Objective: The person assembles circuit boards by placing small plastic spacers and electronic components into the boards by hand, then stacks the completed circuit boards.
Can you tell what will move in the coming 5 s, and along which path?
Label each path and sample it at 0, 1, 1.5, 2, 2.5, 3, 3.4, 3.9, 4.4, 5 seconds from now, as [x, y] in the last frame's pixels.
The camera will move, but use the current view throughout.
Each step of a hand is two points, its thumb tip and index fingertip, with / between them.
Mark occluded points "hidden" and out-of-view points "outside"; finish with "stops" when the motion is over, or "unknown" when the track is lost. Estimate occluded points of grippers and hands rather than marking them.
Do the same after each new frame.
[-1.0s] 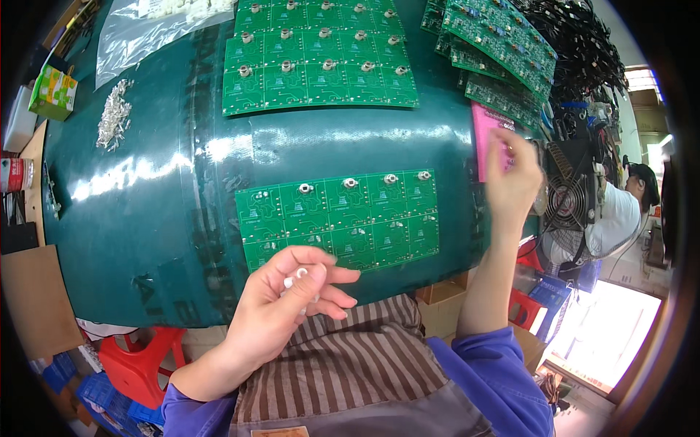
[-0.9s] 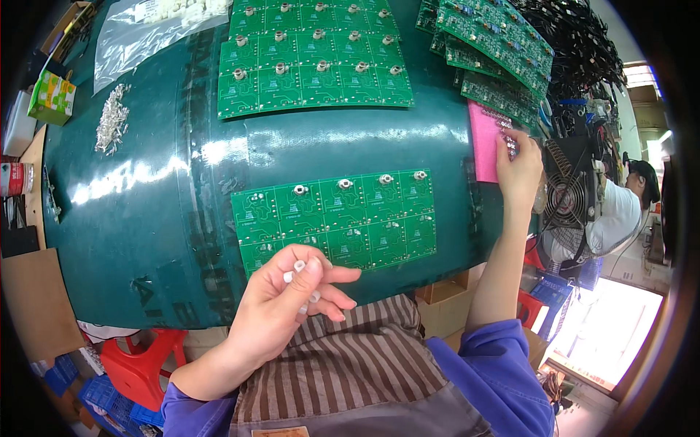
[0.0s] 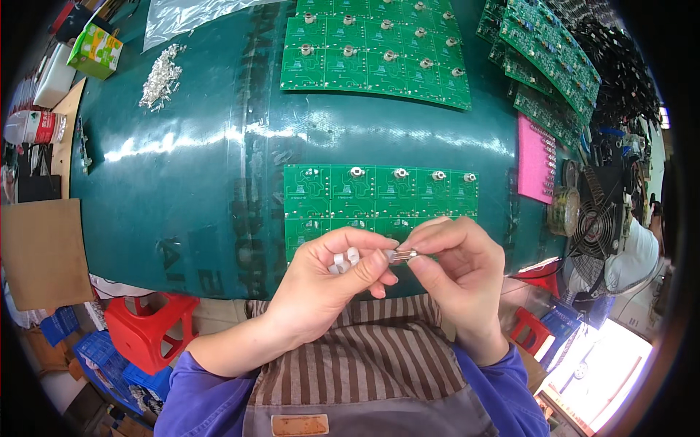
handful of white plastic spacers: [343, 261] [338, 286] [339, 284] [334, 289] [347, 263] [363, 252] [378, 259] [343, 275] [312, 285] [320, 316]
small metal electronic component: [405, 256] [317, 167] [311, 167] stops
small metal electronic component: hidden hidden hidden hidden hidden hidden [438, 258] [400, 269] [354, 276] [316, 218]
left hand: [380, 253]/[389, 245] [336, 250]/[368, 241] [338, 249]/[369, 240] [332, 251]/[355, 250] [381, 255]/[399, 241] [402, 249]/[416, 236] [412, 255]/[424, 243] [382, 277]/[394, 258] [343, 282]/[359, 254] [324, 280]/[358, 275]
right hand: [413, 263]/[419, 246] [326, 161]/[329, 153] [326, 164]/[328, 157] [394, 168]/[397, 155] [544, 176]/[548, 175] [551, 173]/[555, 177] [450, 252]/[455, 245] [408, 269]/[418, 262] [365, 274]/[369, 268] [332, 212]/[331, 207]

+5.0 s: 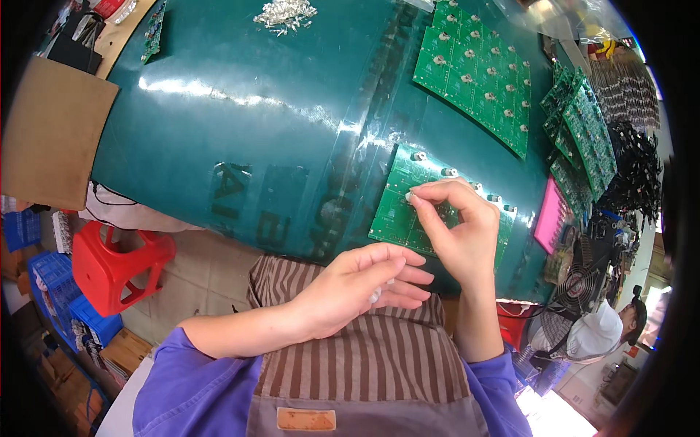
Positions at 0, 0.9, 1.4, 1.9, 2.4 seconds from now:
handful of white plastic spacers: [377, 293] [379, 287] [381, 291] [403, 275] [419, 268]
left hand: [400, 256]/[420, 261] [394, 248]/[413, 269] [403, 255]/[416, 267] [428, 278]/[435, 275] [442, 268]/[445, 266]
right hand: [421, 198]/[423, 194] [419, 200]/[423, 196] [417, 208]/[424, 204] [560, 225]/[563, 225] [567, 215]/[569, 214]

